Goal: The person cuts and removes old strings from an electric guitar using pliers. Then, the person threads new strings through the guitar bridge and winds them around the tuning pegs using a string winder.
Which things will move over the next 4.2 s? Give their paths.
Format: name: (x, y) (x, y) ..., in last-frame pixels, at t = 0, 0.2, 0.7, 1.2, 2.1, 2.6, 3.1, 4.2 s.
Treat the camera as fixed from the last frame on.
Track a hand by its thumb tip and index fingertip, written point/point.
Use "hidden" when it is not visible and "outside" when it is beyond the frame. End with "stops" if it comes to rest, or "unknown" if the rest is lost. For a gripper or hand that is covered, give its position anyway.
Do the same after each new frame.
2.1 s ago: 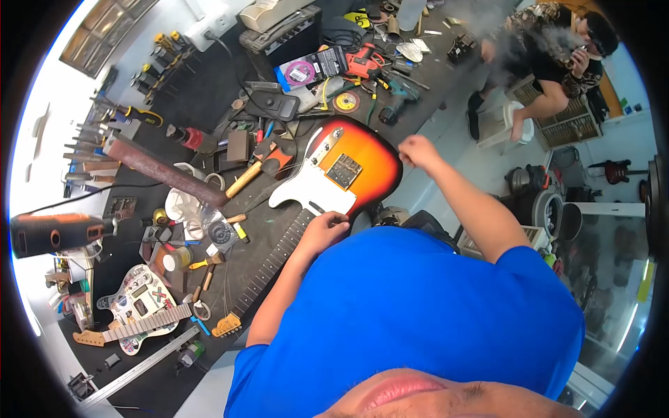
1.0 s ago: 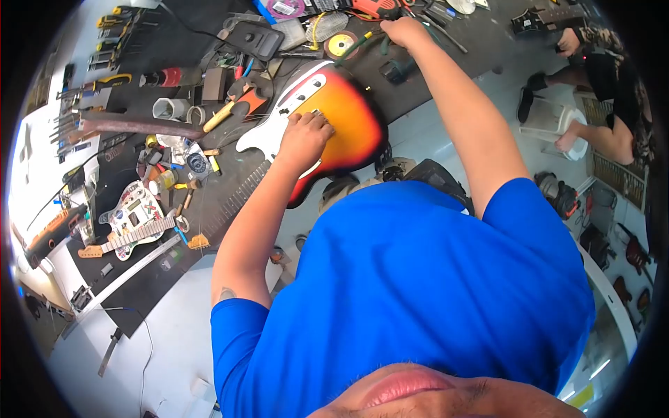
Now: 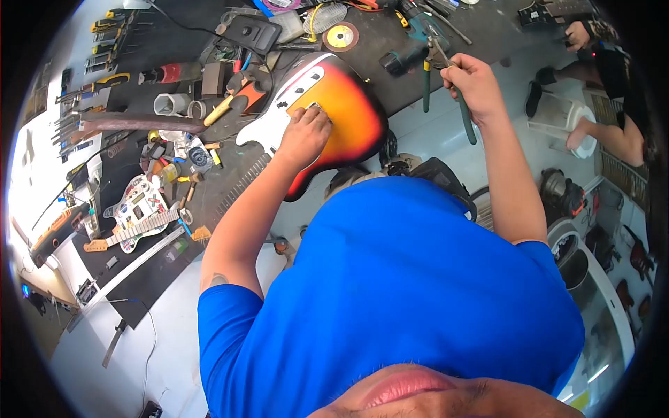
green and yellow cutting pliers: (437, 59) (428, 64) (407, 71) (397, 74) (215, 190) (171, 284) (183, 281) (193, 273)
bunch of thin metal guitar strings: hidden hidden hidden (279, 157) (190, 242) (186, 251) (187, 249) (188, 256)
left hand: (324, 130)/(328, 123) (322, 130)/(322, 126) (321, 134)/(320, 128) (322, 132)/(321, 126) (190, 248)/(188, 247) (187, 256)/(186, 255) (187, 251)/(186, 251) (196, 247)/(196, 248)
right hand: (444, 71)/(448, 76) (434, 76)/(439, 80) (414, 80)/(420, 83) (404, 87)/(412, 89) (280, 136)/(268, 150) (196, 266)/(193, 256) (207, 262)/(212, 263) (216, 271)/(218, 260)

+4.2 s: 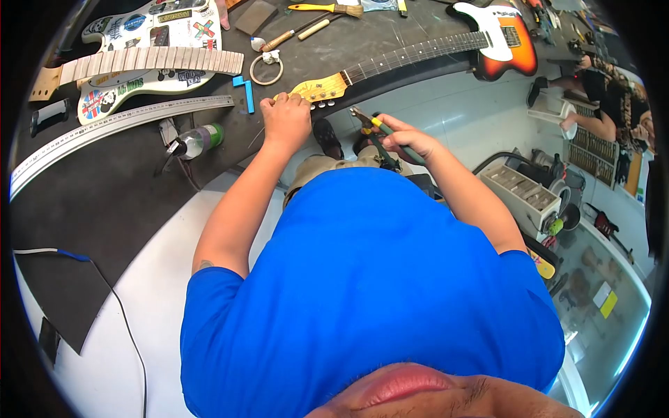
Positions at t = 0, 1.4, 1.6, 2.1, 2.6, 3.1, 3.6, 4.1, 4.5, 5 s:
green and yellow cutting pliers: (369, 123) (337, 118) (331, 119) (326, 116) (331, 117) (329, 124) stops
bunch of thin metal guitar strings: (261, 133) (254, 133) (253, 131) (252, 131) (254, 130) (297, 104) stops
right hand: (386, 142)/(372, 130) (346, 147)/(335, 137) (343, 145)/(331, 138) (339, 141)/(327, 133) (343, 146)/(334, 137) (341, 151)/(327, 139) stops

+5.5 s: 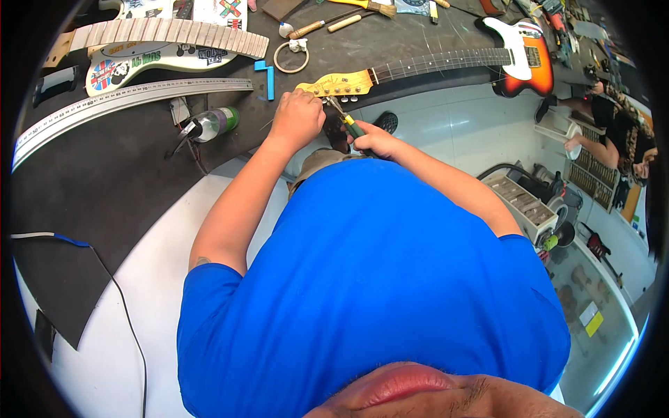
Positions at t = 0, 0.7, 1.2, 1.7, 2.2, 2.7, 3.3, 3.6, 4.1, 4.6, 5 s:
green and yellow cutting pliers: (346, 117) (347, 121) (347, 120) (342, 118) (338, 117) (337, 117) (335, 117) (336, 116) (405, 137) (478, 175) (494, 196)
bunch of thin metal guitar strings: (321, 100) (319, 104) (320, 103) (318, 102) (317, 102) (316, 101) (316, 102) (316, 103) (323, 116) (324, 4) (474, 42)
left hand: (320, 111)/(315, 111) (318, 116)/(312, 116) (318, 114)/(312, 114) (318, 114)/(311, 115) (317, 117)/(311, 115) (315, 117)/(309, 117) (316, 120)/(310, 118) (316, 120)/(310, 119) (324, 126)/(318, 127) (324, 3)/(327, 6) (476, 41)/(473, 34)
right hand: (354, 145)/(343, 130) (356, 151)/(343, 137) (356, 149)/(344, 135) (352, 146)/(341, 133) (346, 144)/(335, 130) (345, 142)/(334, 128) (344, 142)/(333, 130) (344, 144)/(337, 136) (409, 161)/(409, 144) (474, 193)/(481, 181) (491, 207)/(491, 205)

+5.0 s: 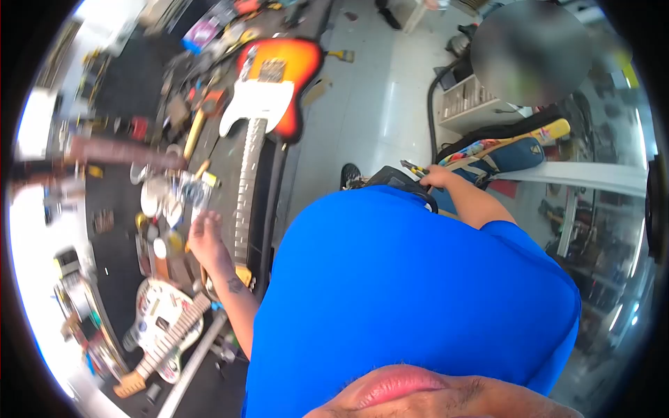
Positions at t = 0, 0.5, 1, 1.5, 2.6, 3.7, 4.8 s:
green and yellow cutting pliers: (416, 170) (453, 135) (487, 140) hidden (428, 65) (424, 71) (382, 43)
bunch of thin metal guitar strings: (211, 213) (364, 27) (439, 3) (479, 38) hidden hidden hidden
bunch of thin metal guitar strings: hidden hidden hidden hidden hidden (268, 56) (236, 78)
left hand: (209, 216)/(206, 208) (358, 15)/outside outside (478, 36)/(477, 34) (259, 28)/(261, 27) (264, 61)/(264, 61) (240, 85)/(237, 89)
right hand: (423, 184)/(427, 175) (455, 142)/(457, 140) (484, 142)/(489, 152) (479, 159)/(479, 168) (437, 74)/(439, 77) (432, 77)/(435, 78) (393, 47)/(394, 46)

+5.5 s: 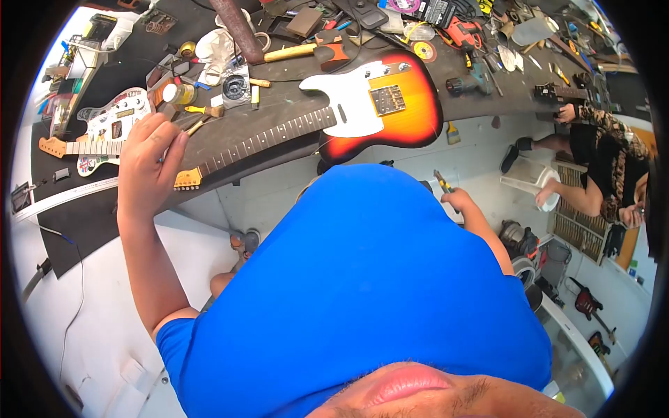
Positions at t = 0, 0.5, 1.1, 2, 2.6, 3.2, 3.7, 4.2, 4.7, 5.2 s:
green and yellow cutting pliers: (442, 183) (418, 201) (385, 208) (256, 229) (233, 219) (190, 204) (180, 202) (181, 201) (184, 198) (189, 207)
bunch of thin metal guitar strings: (193, 130) (186, 165) (174, 191) (168, 190) (165, 189) stops
left hand: (183, 137)/(173, 141) (183, 172)/(177, 175) (176, 199)/(172, 199) (167, 194)/(165, 194) (164, 193)/(162, 193) (162, 194)/(160, 193) stops
right hand: (442, 200)/(450, 198) (417, 218)/(427, 212) (380, 223)/(390, 223) (247, 248)/(268, 235) (227, 238)/(244, 221) (190, 222)/(198, 207) (181, 219)/(188, 212) (181, 218)/(188, 212) (186, 216)/(192, 210) (192, 223)/(197, 215)

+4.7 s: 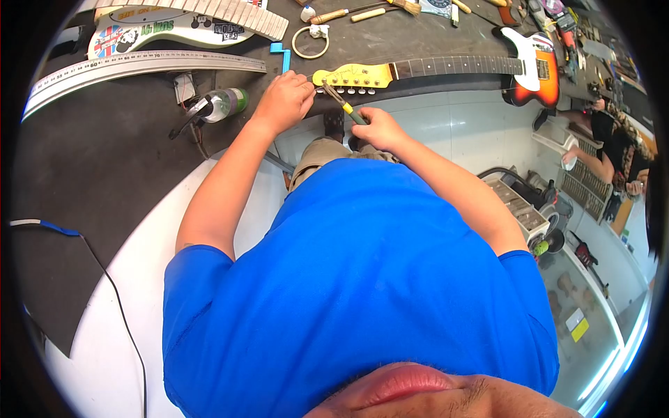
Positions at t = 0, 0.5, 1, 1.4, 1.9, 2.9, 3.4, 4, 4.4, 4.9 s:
green and yellow cutting pliers: (345, 106) (352, 119) (341, 110) (338, 107) (336, 106) (335, 106) (322, 107) stops
bunch of thin metal guitar strings: (317, 87) (313, 89) (312, 90) (310, 87) (309, 88) (303, 87) (298, 89) stops
left hand: (312, 95)/(307, 95) (307, 99)/(301, 98) (305, 101)/(300, 101) (304, 101)/(300, 100) (304, 104)/(300, 102) (299, 107)/(292, 106) (299, 109)/(292, 108) (298, 110)/(291, 110) stops
right hand: (355, 132)/(356, 125) (365, 143)/(363, 133) (351, 136)/(348, 126) (348, 132)/(345, 123) (346, 130)/(345, 123) (345, 132)/(344, 127) (334, 132)/(334, 125) (336, 135)/(334, 121) stops

